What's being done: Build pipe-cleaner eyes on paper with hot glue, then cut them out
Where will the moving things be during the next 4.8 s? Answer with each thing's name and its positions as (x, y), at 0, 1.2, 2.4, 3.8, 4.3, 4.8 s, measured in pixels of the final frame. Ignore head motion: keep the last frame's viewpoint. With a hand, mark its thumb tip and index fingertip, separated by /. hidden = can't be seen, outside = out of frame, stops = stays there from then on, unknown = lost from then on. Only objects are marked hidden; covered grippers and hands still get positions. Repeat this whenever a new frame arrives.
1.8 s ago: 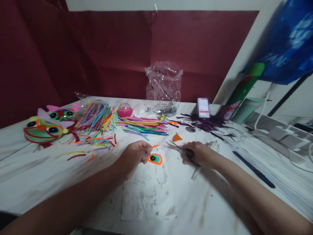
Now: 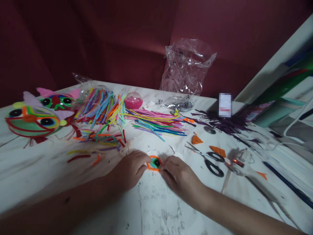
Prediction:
short orange pipe cleaner piece: (153, 169) (157, 169) (155, 169) (160, 168) (158, 168) (161, 155)
left hand: (145, 165)/(152, 165) (150, 164)/(150, 170) (150, 166)/(156, 163) (150, 166)/(156, 172) (143, 152)/(147, 151) (150, 164)/(152, 166)
right hand: (162, 169)/(160, 175) (167, 166)/(165, 171) (166, 165)/(162, 168) (167, 166)/(163, 170) (167, 166)/(165, 171) (172, 159)/(169, 162)

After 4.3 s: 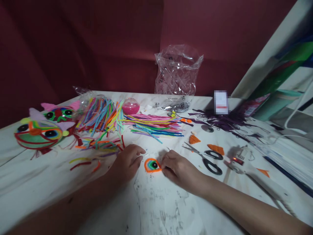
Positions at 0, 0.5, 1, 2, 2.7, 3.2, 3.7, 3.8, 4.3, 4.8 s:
black-handled scissors: (204, 157) (204, 157) (204, 157) (204, 157) (204, 157) (204, 157) (201, 153) (200, 152) (210, 150) (160, 162)
short orange pipe cleaner piece: (156, 170) (159, 158) (158, 157) (162, 152) (153, 168) (149, 158) (145, 153) (143, 151) (133, 143) (133, 151)
left hand: (140, 156)/(144, 154) (148, 167)/(150, 169) (150, 168)/(151, 170) (142, 157)/(145, 156) (148, 168)/(149, 172) (142, 161)/(142, 167) (143, 158)/(141, 162) (142, 156)/(139, 160) (133, 149)/(129, 153) (134, 156)/(135, 154)
right hand: (164, 168)/(162, 173) (169, 161)/(167, 164) (169, 161)/(167, 164) (171, 155)/(170, 159) (163, 167)/(160, 171) (189, 143)/(188, 147) (207, 159)/(200, 154) (209, 158)/(200, 153) (216, 156)/(203, 147) (162, 173)/(158, 161)

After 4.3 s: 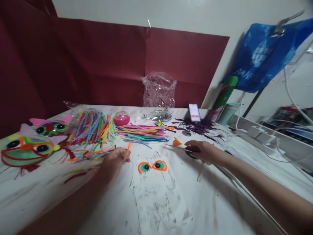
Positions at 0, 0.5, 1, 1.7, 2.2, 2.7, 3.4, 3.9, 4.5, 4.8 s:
black-handled scissors: (188, 149) (152, 161) (144, 164) (144, 163) (184, 156) (182, 159) stops
short orange pipe cleaner piece: (129, 148) (129, 155) (128, 158) (127, 155) (131, 156) (141, 166) (142, 167) (145, 171) (145, 175) (145, 175)
left hand: (129, 153)/(125, 157) (130, 158)/(130, 157) (131, 160)/(130, 162) (129, 155)/(128, 161) (133, 157)/(132, 156) (136, 169)/(142, 158) (139, 164)/(138, 177) (141, 168)/(141, 179) (136, 175)/(144, 171) (140, 173)/(143, 172)
right hand: (193, 153)/(184, 148) (154, 171)/(150, 162) (145, 174)/(145, 170) (145, 166)/(145, 167) (188, 159)/(182, 160) (160, 159)/(163, 169) (151, 172)/(143, 170) (148, 166)/(153, 177) (152, 170)/(151, 176) (151, 170)/(151, 175)

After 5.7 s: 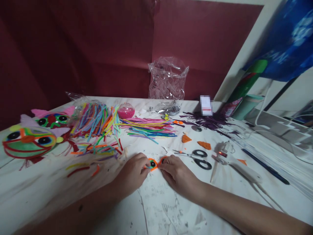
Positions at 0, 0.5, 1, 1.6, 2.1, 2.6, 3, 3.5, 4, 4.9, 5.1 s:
short orange pipe cleaner piece: (154, 169) (154, 169) (152, 170) (150, 172) (152, 170) (152, 170) (154, 170) (153, 168) (154, 168) (182, 167) (193, 167)
right hand: (163, 169)/(158, 174) (163, 167)/(158, 168) (162, 166)/(161, 171) (158, 167)/(159, 173) (161, 170)/(162, 176) (161, 170)/(163, 176) (161, 166)/(162, 171) (163, 165)/(159, 167) (162, 165)/(159, 167) (226, 158)/(224, 157) (237, 163)/(236, 161)

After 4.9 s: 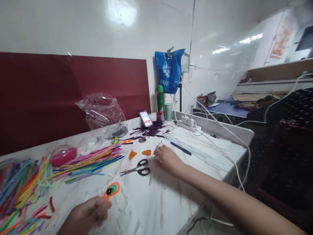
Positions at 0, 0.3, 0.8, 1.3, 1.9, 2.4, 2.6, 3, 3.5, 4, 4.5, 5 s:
black-handled scissors: (137, 169) (137, 169) (139, 170) (142, 174) (134, 171) (128, 193) (128, 193) (130, 197) (138, 167) (135, 167) (137, 170) (137, 170)
short orange pipe cleaner piece: (115, 195) (120, 189) (120, 190) (119, 190) (114, 193) (115, 195) (116, 194) (118, 196) (115, 194) (111, 185) (105, 179) (103, 204)
right hand: (153, 163)/(154, 161) (168, 160)/(168, 159) (144, 167)/(140, 169) (147, 176)/(142, 173) (140, 177)/(134, 171) (142, 197)/(129, 196) (141, 197)/(127, 194) (138, 201)/(132, 202) (142, 171)/(138, 167) (145, 169)/(139, 170) (152, 145)/(149, 147) (101, 204)/(102, 212)

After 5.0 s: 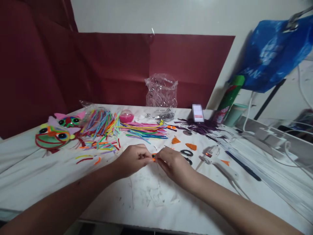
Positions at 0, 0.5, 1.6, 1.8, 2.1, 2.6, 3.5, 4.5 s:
short orange pipe cleaner piece: (154, 159) (142, 164) (173, 145) stops
white hot glue gun: (216, 162) (216, 162) (216, 162) (216, 162) (214, 160) (176, 153) (151, 161) (151, 162)
left hand: (151, 158)/(151, 163) (134, 161)/(140, 164) unknown
right hand: (157, 158)/(155, 164) (147, 163)/(144, 167) (182, 141)/(181, 142) (211, 153)/(214, 156) (222, 167)/(220, 165) (179, 163)/(176, 163) (154, 171)/(152, 165) (155, 173)/(149, 165)

